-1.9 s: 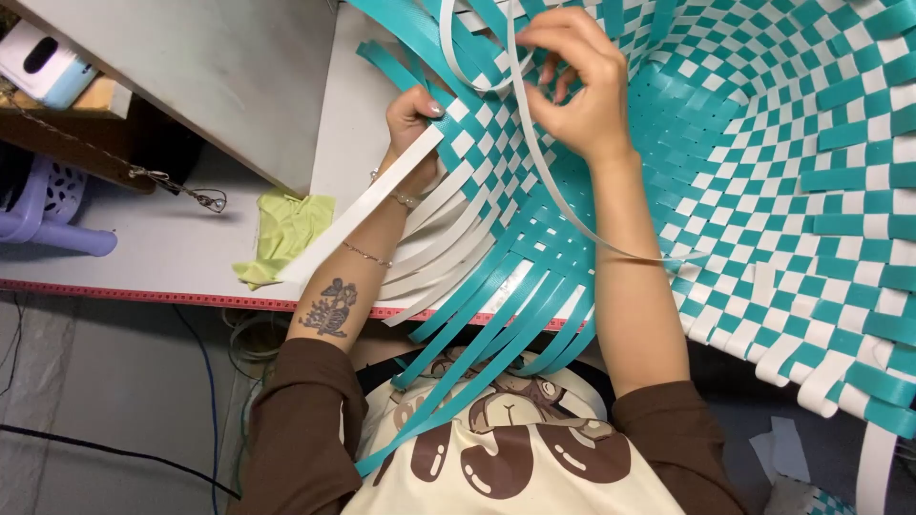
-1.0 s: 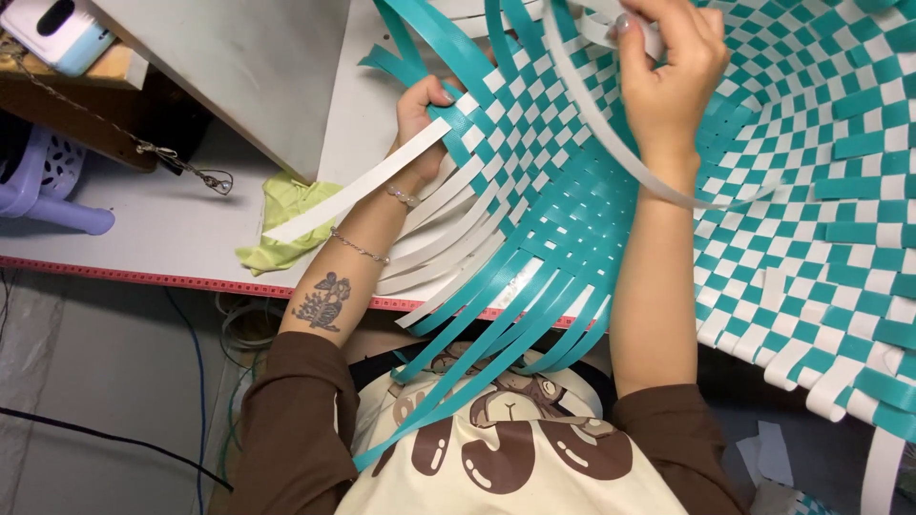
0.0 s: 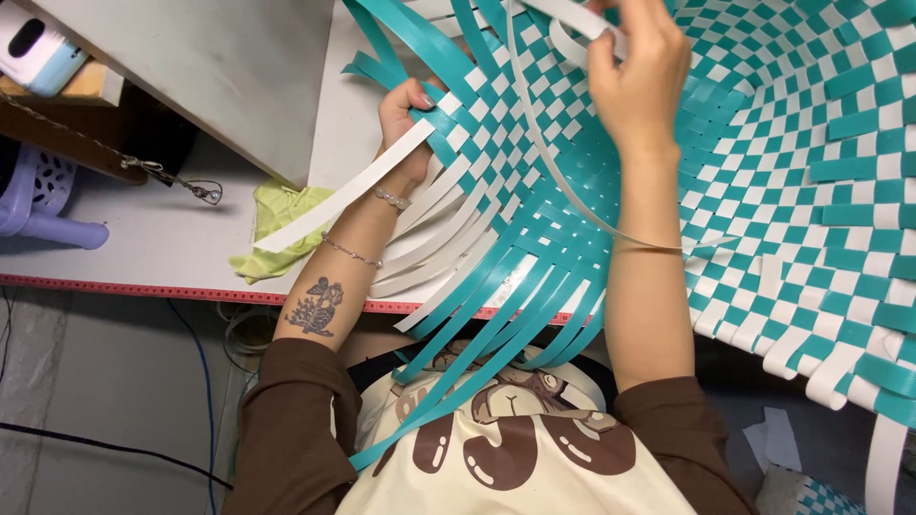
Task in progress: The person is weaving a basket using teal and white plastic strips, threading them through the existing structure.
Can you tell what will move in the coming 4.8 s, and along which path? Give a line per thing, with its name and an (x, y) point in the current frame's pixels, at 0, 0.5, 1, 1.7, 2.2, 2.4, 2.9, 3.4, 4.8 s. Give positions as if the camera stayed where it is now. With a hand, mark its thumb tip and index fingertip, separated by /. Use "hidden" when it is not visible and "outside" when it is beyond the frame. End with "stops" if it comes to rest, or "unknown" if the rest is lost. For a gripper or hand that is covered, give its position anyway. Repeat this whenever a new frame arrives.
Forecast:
white plastic weaving strip: (590, 26) (598, 25) (573, 68) (574, 74) (558, 11) (556, 13) (623, 33) (570, 18) (502, 67)
right hand: (609, 28)/(595, 16) (607, 25)/(593, 10) (552, 40)/(551, 63) (546, 50)/(550, 72) (550, 4)/(556, 20) (549, 12)/(539, 8) (590, 18)/outside (569, 35)/(568, 24) (483, 150)/(532, 82)

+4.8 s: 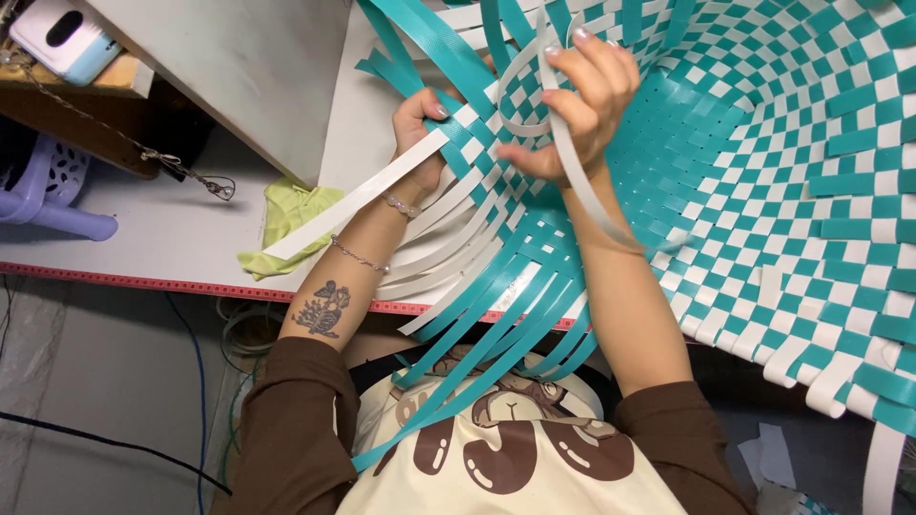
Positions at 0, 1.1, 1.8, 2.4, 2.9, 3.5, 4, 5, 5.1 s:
white plastic weaving strip: (518, 79) (619, 62) (599, 62) (613, 26) (587, 45) (579, 28) (549, 22) (550, 26) (550, 31)
left hand: (442, 110)/(420, 122) (449, 121)/(429, 129) (446, 118)/(430, 122) (448, 122)/(440, 125) (451, 121)/(446, 122) (449, 122)/(424, 131) (450, 124)/(455, 122) (453, 127)/(449, 124) (458, 129)/(450, 132)
right hand: (496, 158)/(546, 94) (569, 32)/(568, 41) (554, 44)/(559, 38) (586, 31)/(634, 40) (578, 40)/(594, 7) (585, 33)/(589, 32) (569, 38)/(564, 16) (584, 37)/(588, 37) (579, 35)/(589, 33)

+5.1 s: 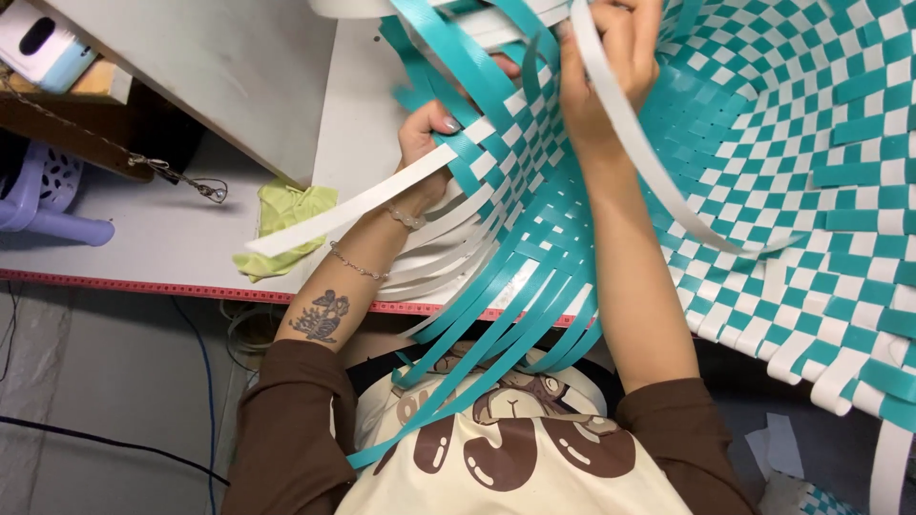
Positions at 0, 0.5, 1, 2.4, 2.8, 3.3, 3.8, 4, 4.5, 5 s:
white plastic weaving strip: (541, 17) (520, 24) (511, 18) (489, 15) (496, 16) (477, 15) (484, 8) (477, 10) (472, 17) (526, 50)
left hand: (451, 122)/(443, 125) (448, 118)/(483, 99) (452, 121)/(494, 108) (436, 110)/(466, 85) (439, 111)/(467, 65) (438, 103)/(478, 38) (446, 96)/(468, 78) (441, 97)/(488, 37) (436, 97)/(493, 39) (435, 95)/(482, 36)
right hand: (571, 20)/(582, 18) (570, 29)/(563, 32) (569, 13)/(561, 26) (546, 37)/(530, 33) (541, 55)/(530, 45) (542, 40)/(533, 57) (542, 33)/(525, 18) (535, 35)/(518, 23) (521, 46)/(529, 35) (518, 82)/(531, 76)

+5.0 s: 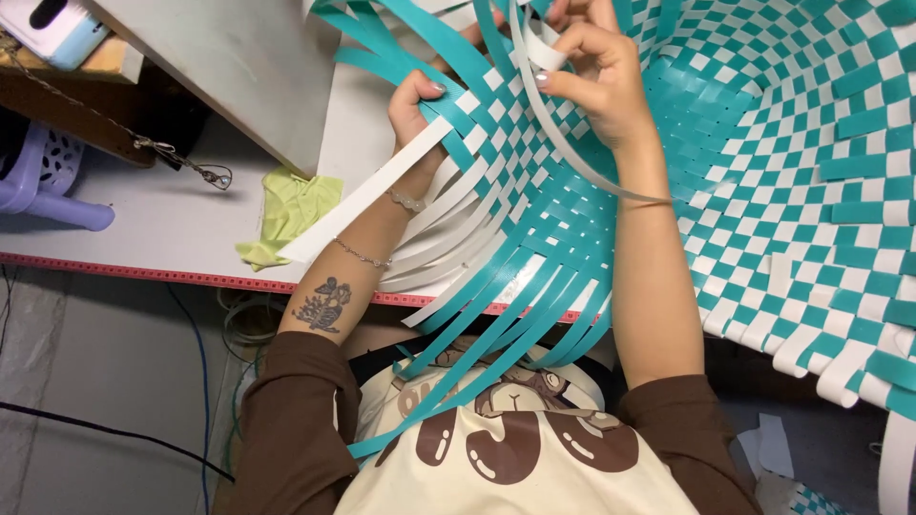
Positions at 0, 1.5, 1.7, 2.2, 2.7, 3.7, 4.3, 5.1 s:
white plastic weaving strip: (541, 47) (624, 81) (639, 84) (653, 42) (643, 57) (574, 54) (562, 29) (568, 28)
left hand: (449, 90)/(498, 32) (442, 87)/(417, 104) (445, 86)/(425, 100) (444, 86)/(421, 105) (451, 97)/(458, 90) (449, 96)/(424, 106) (464, 111)/(445, 123) (460, 104)/(442, 116)
right hand: (531, 79)/(545, 73) (665, 45)/(665, 51) (675, 98)/(695, 59) (681, 27)/(688, 38) (612, 44)/(629, 47) (568, 63)/(581, 94) (541, 35)/(552, 46) (555, 58)/(558, 28)

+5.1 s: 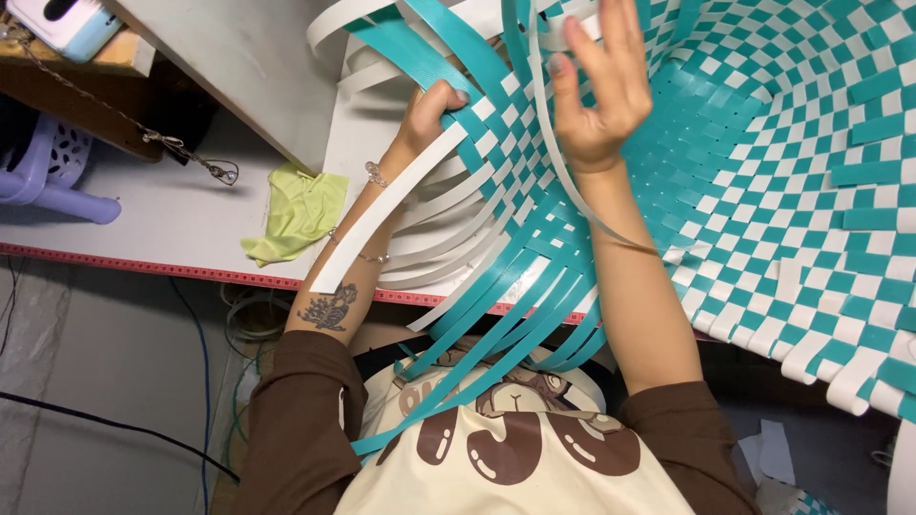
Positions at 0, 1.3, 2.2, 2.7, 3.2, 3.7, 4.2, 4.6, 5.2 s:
white plastic weaving strip: (575, 26) (546, 28) (498, 17) (494, 14) (488, 16) (495, 9) (509, 22) (495, 21) (495, 25)
left hand: (465, 102)/(448, 113) (472, 109)/(456, 115) (457, 100)/(430, 107) (461, 93)/(446, 105) (460, 92)/(443, 106) (468, 79)/(455, 92) (476, 89)/(454, 99) (472, 80)/(457, 98) (486, 97)/(475, 105)
right hand: (562, 56)/(566, 25) (554, 32)/(570, 3) (538, 34)/(528, 29) (547, 40)/(537, 39) (547, 43)/(531, 28) (548, 34)/(537, 14) (540, 23)/(536, 38) (532, 23)/(543, 39) (538, 22)/(536, 29)

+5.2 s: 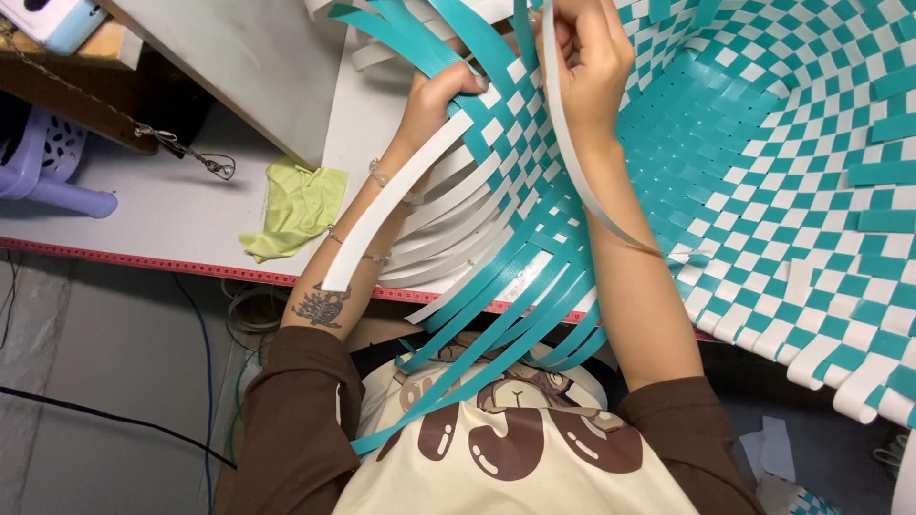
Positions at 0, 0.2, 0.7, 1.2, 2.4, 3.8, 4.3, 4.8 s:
white plastic weaving strip: (501, 11) (502, 12) (525, 14) (521, 16) (517, 15) (532, 33) (599, 52) (453, 87)
left hand: (491, 88)/(480, 96) (482, 86)/(471, 104) (476, 68)/(495, 42) (477, 51)/(495, 29) (489, 65)/(516, 14) (462, 80)/(502, 25) (455, 72)/(490, 14) (458, 70)/(448, 77)
right hand: (547, 8)/(545, 16) (568, 9)/(557, 14) (557, 18)/(545, 18) (540, 29)/(514, 23) (549, 40)/(508, 48) (509, 70)/(536, 49) (622, 7)/(586, 35) (486, 79)/(487, 50)

